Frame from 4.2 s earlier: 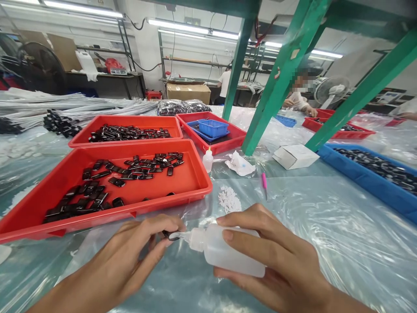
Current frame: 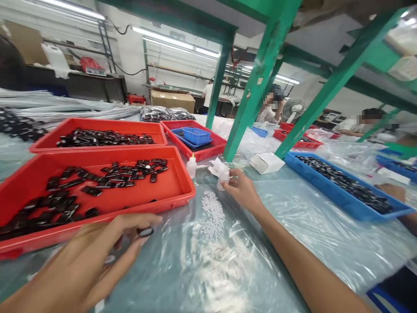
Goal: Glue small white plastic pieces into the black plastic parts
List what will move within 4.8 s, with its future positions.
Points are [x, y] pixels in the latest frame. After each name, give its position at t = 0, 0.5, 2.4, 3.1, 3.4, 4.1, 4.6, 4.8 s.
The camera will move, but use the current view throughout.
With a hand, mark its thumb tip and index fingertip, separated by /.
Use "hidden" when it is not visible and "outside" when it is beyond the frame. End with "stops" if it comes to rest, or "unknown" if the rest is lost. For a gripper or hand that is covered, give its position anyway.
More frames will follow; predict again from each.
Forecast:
black plastic shell: hidden [136, 204] [139, 223] [119, 243] [133, 240] [149, 237] stops
white oval plastic cap: hidden hidden [147, 217] hidden hidden hidden [159, 235] [160, 234]
right hand: [224, 179]/[228, 173] outside/[104, 301] [171, 222]/[157, 208] [208, 205]/[204, 212] [214, 203]/[206, 209] [163, 238]/[152, 230] [163, 226]/[162, 231] [162, 226]/[158, 231]

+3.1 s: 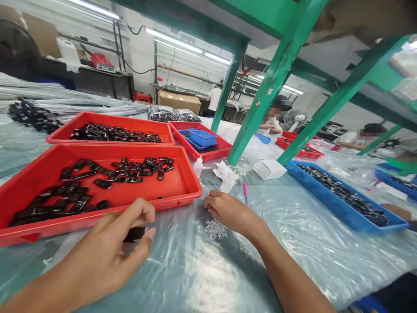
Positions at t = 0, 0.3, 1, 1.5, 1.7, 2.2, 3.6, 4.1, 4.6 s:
black plastic shell: [135, 234] [146, 233] [159, 232] [160, 233] [161, 232] [163, 234] hidden hidden hidden
left hand: [153, 222]/[150, 228] [161, 227]/[158, 224] [166, 232]/[168, 228] [163, 233]/[167, 228] [166, 232]/[167, 232] [173, 231]/[168, 242] unknown
right hand: [213, 206]/[208, 213] [218, 205]/[210, 210] [178, 232]/[170, 223] [178, 221]/[177, 225] [176, 221]/[173, 225] [176, 226]/[171, 232] unknown

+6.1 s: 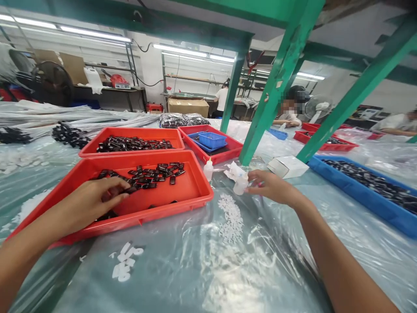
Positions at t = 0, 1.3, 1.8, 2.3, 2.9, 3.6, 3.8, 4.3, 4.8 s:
translucent squeeze glue bottle: [241, 183] [211, 225] [212, 232] [215, 236] [218, 237] [218, 239] [218, 239] [239, 194] [220, 218]
black plastic shell: [130, 190] [172, 219] [174, 225] [172, 223] [174, 223] [175, 224] [175, 225] [171, 221] [171, 222]
left hand: [129, 192]/[132, 190] [174, 221]/[179, 215] [172, 226]/[178, 219] [172, 226]/[176, 219] [170, 225]/[177, 218] [170, 223]/[178, 217] [170, 225]/[177, 219] [168, 224]/[172, 216] [169, 224]/[174, 215]
right hand: [242, 185]/[246, 179] [204, 236]/[204, 217] [209, 241]/[204, 226] [213, 241]/[205, 230] [213, 242]/[206, 230] [214, 243]/[207, 233] [215, 244]/[207, 235] [229, 200]/[235, 186] [210, 230]/[213, 207]

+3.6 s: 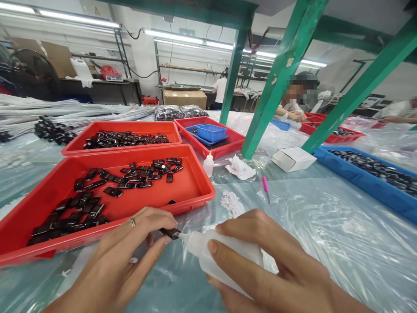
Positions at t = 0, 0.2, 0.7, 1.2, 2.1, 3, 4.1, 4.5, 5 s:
translucent squeeze glue bottle: [225, 256] [226, 257] [249, 196] [227, 228] [231, 254] [246, 176] stops
black plastic shell: [171, 233] [172, 233] [167, 229] [166, 231] [168, 234] [145, 199] [170, 226] [171, 236] [173, 246]
white oval plastic cap: hidden hidden hidden hidden hidden hidden [173, 227] [175, 229] [176, 240]
left hand: [166, 232]/[174, 223] [166, 234]/[174, 225] [163, 233]/[168, 222] [165, 234]/[170, 221] [161, 242]/[164, 225] [148, 201]/[141, 199] [167, 228]/[170, 225] [168, 239]/[174, 235] [175, 247]/[177, 255]
right hand: [220, 261]/[211, 249] [222, 262]/[210, 252] [236, 203]/[243, 187] [215, 243]/[218, 216] [227, 254]/[222, 244] [238, 178]/[240, 170] [184, 227]/[169, 229] [181, 235]/[168, 244] [180, 252]/[170, 264]

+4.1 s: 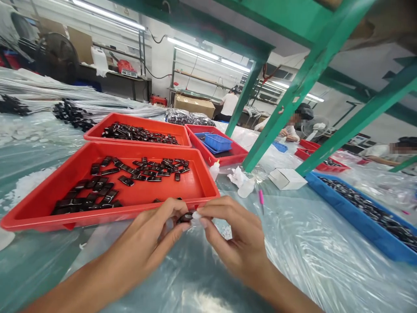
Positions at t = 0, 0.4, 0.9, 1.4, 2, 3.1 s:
black plastic shell: [186, 217] [186, 226] [187, 235] [182, 226] [183, 231] [190, 240]
white oval plastic cap: [196, 216] [193, 220] [192, 229] [185, 226] [185, 231] [199, 239]
left hand: [184, 218]/[185, 216] [184, 228]/[188, 226] [188, 236]/[189, 243] [186, 228]/[185, 223] [187, 233]/[183, 226] [194, 248]/[196, 235]
right hand: [203, 217]/[195, 216] [200, 224]/[192, 228] [199, 237]/[190, 245] [223, 227]/[223, 230] [229, 224]/[229, 236] [207, 241]/[209, 230]

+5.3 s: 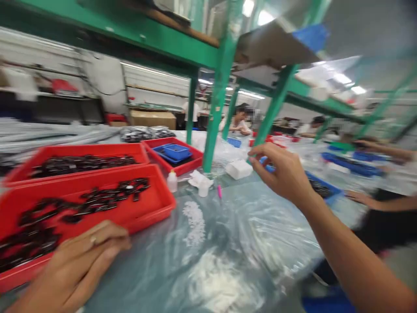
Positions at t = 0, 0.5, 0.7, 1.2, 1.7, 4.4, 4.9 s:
black plastic shell: hidden hidden hidden hidden [98, 213] [130, 243] [131, 245]
left hand: [114, 238]/[124, 240] [87, 226]/[86, 218] [94, 229]/[102, 212] [100, 231]/[97, 223] [102, 215]/[99, 210] [115, 245]/[133, 232] [116, 255]/[128, 234]
right hand: [252, 157]/[249, 157] [167, 214]/[158, 216] [168, 214]/[157, 215] [190, 182]/[187, 178] unknown

